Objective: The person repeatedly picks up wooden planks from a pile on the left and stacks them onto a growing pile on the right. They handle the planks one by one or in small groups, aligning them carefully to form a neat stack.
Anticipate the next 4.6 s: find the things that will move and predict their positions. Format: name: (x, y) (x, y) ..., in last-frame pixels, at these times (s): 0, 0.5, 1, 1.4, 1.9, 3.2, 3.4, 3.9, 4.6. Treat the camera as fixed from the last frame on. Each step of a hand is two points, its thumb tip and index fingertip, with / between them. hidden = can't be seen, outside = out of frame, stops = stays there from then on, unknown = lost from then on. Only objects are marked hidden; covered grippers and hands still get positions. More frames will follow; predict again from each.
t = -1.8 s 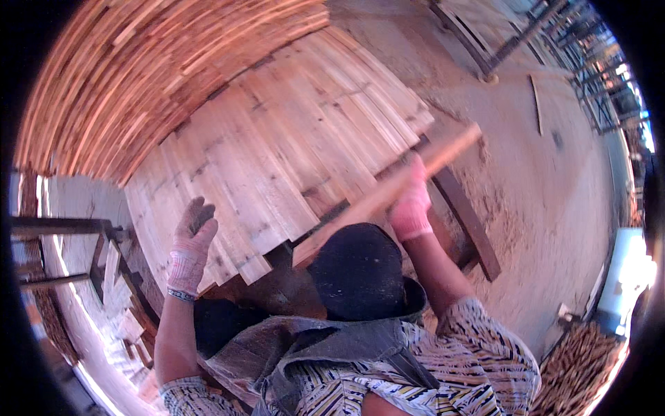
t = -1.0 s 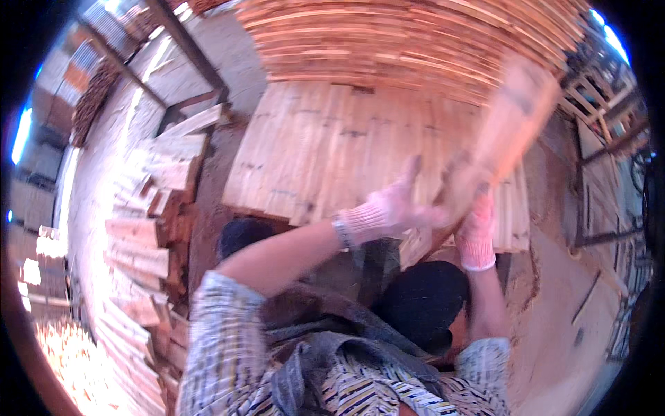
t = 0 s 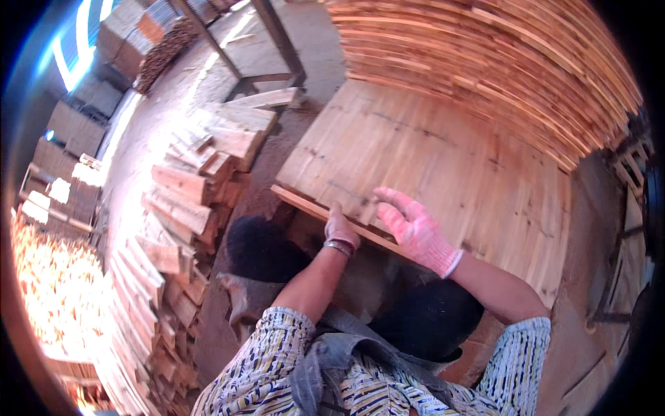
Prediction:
reddish wooden plank: (359, 226) (408, 167) (418, 149) (336, 133) (318, 167) (520, 227) (519, 217) (516, 210) (518, 161)
pale wooden plank: hidden hidden hidden hidden (198, 136) (393, 187) (387, 163) (408, 110) (402, 104)
knotted wooden plank: hidden hidden hidden hidden (200, 143) (384, 197) (395, 194) stops
left hand: (338, 197)/(354, 201) (414, 152)/(401, 150) (216, 138)/(214, 145) (207, 136)/(190, 145) (209, 128)/(189, 131) (355, 207)/(371, 170) (377, 179)/(396, 145) (412, 126)/(422, 100) (417, 118)/(417, 101)
right hand: (385, 208)/(382, 190) (395, 232)/(407, 187) (414, 222)/(437, 187) (372, 215)/(405, 177) (369, 228)/(388, 181) (510, 260)/(532, 239) (513, 261)/(533, 234) (520, 258)/(538, 228) (533, 179)/(528, 153)

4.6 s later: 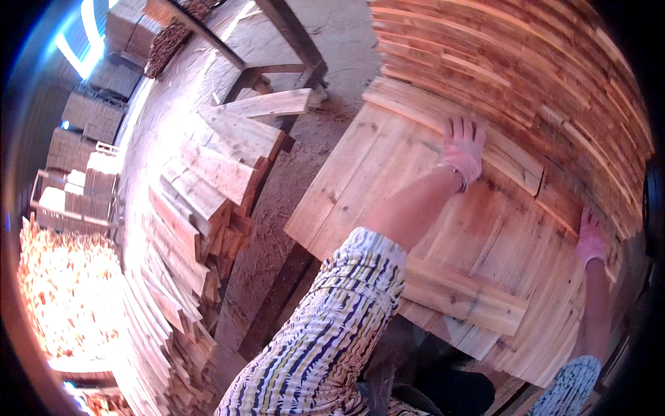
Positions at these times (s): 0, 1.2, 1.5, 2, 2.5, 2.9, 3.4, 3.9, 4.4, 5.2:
knotted wooden plank: (442, 286) (218, 213) (422, 257) (403, 254) (390, 251) (387, 260) (377, 269) (393, 273) stops
yellowish wooden plank: (442, 302) (509, 291) (544, 311) (542, 306) (544, 333) (524, 335) (528, 342) (536, 334) stops
light wooden plank: (265, 104) (265, 104) (265, 104) (265, 104) (265, 104) (265, 104) (265, 104) (265, 104) (262, 109) (245, 120)
wooden plank with curved knot: hidden hidden hidden hidden hidden hidden (206, 136) (206, 136) (224, 153) (496, 217)
left hand: (474, 152)/(475, 126) (233, 262)/(213, 192) (332, 274)/(371, 227) (368, 257)/(391, 221) (352, 250)/(372, 219) (361, 266)/(381, 229) (353, 256)/(354, 226) (210, 168)/(194, 165) (257, 164)/(220, 166) (204, 175)/(182, 187)
right hand: (584, 238)/(585, 205) (515, 311)/(531, 273) (538, 327)/(558, 290) (538, 331)/(558, 298) (543, 357)/(555, 322) (524, 366)/(539, 322) (508, 375)/(526, 330) (321, 239)/(346, 213) (305, 101)/(322, 88) (235, 118)/(251, 132)

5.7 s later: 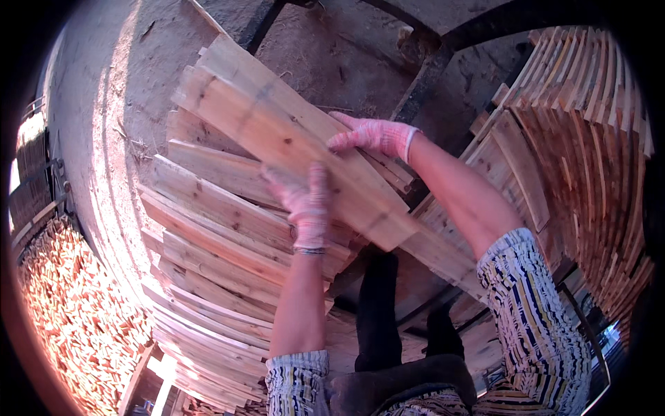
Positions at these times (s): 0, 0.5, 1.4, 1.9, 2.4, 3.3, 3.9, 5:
light wooden plank: (306, 120) (391, 202) (524, 252) (528, 258) (528, 258) (523, 254) (515, 250) (510, 238)
wooden plank with dark streaks: (291, 156) (358, 225) (487, 228) (499, 227) (463, 189) (457, 188) (469, 186) (458, 199)
wide pale wooden plank: hidden hidden (512, 215) (514, 222) (511, 205) (487, 213) stops
left hand: (321, 166)/(266, 170) (375, 262)/(344, 234) (478, 236)/(478, 209) (481, 247)/(496, 215) (454, 211)/(454, 171) (458, 192)/(453, 152) (468, 201)/(466, 156) (462, 207)/(445, 176)
right hand: (335, 146)/(327, 124) (406, 279)/(408, 230) (495, 280)/(513, 276) (499, 244)/(489, 236) (485, 218)/(508, 223) (510, 254)/(529, 258) (499, 253)/(522, 255) (496, 238)/(514, 240)

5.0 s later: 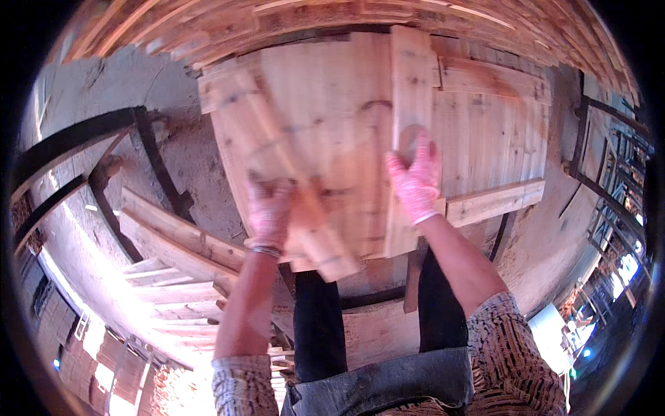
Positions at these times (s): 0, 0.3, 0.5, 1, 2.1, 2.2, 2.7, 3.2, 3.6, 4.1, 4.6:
light wooden plank: (412, 135) (434, 134) (427, 129) (406, 132) (402, 133) (394, 138) stops
wooden plank with dark streaks: (281, 177) (288, 178) (230, 188) (241, 174) (246, 173) (239, 175) stops
pair of wooden planks: (182, 239) (182, 239) (182, 239) (182, 239) (182, 239) (182, 239) (182, 236) (195, 240) (349, 145) (410, 157) (417, 144)
left hand: (292, 180)/(259, 168) (282, 185)/(269, 173) (230, 180)/(219, 168) (251, 172)/(228, 165) (242, 147)/(222, 143) (248, 173)/(221, 161) (214, 291)/(183, 280) (217, 295)/(184, 281) (247, 240)/(219, 225) (254, 220)/(240, 218) (261, 216)/(233, 206)
right hand: (391, 153)/(426, 128) (419, 152)/(447, 125) (423, 153)/(445, 128) (387, 165)/(423, 138) (381, 140)/(422, 111) (360, 152)/(393, 109) (194, 263)/(194, 220) (210, 270)/(213, 240) (381, 234)/(409, 204) (430, 212)/(447, 174) (414, 174)/(449, 140)

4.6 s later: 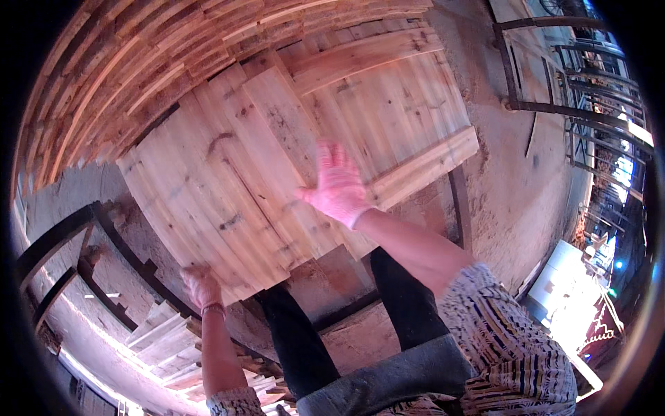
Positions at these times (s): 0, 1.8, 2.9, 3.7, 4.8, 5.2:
pair of wooden planks: (301, 156) hidden (313, 120) stops
bundle of wooden planks: (164, 335) (178, 359) (249, 232) (404, 110) (398, 95) (422, 89)
narrow wooden plank: hidden hidden hidden (281, 184) (284, 205) (283, 205)
left hand: (208, 263)/(186, 261) (243, 354)/(237, 345) (276, 294)/(270, 268) (413, 154)/(393, 148) (286, 177)/(219, 191) (283, 179)/(216, 193)
right hand: (303, 185)/(326, 139) (204, 350)/(181, 316) (392, 305)/(393, 258) (426, 143)/(441, 112) (391, 127)/(414, 98) (422, 115)/(434, 86)

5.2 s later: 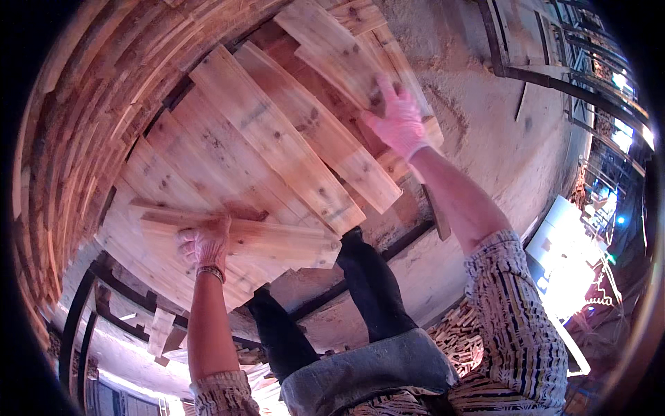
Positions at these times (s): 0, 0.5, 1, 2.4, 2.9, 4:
bundle of wooden planks: (348, 94) (331, 128) (307, 137) (343, 117) (328, 118) (328, 118)
narrow wooden plank: (237, 237) (236, 240) (236, 240) (238, 203) (321, 204) (354, 227)
left hand: (226, 220)/(179, 244) (225, 220)/(177, 244) (226, 221)/(180, 241) (273, 201)/(219, 195) (332, 234)/(300, 195) (301, 346)/(286, 326)
right hand: (354, 124)/(368, 82) (359, 122)/(375, 96) (293, 186)/(296, 141) (401, 101)/(420, 75) (324, 230)/(318, 209) (377, 199)/(355, 195)

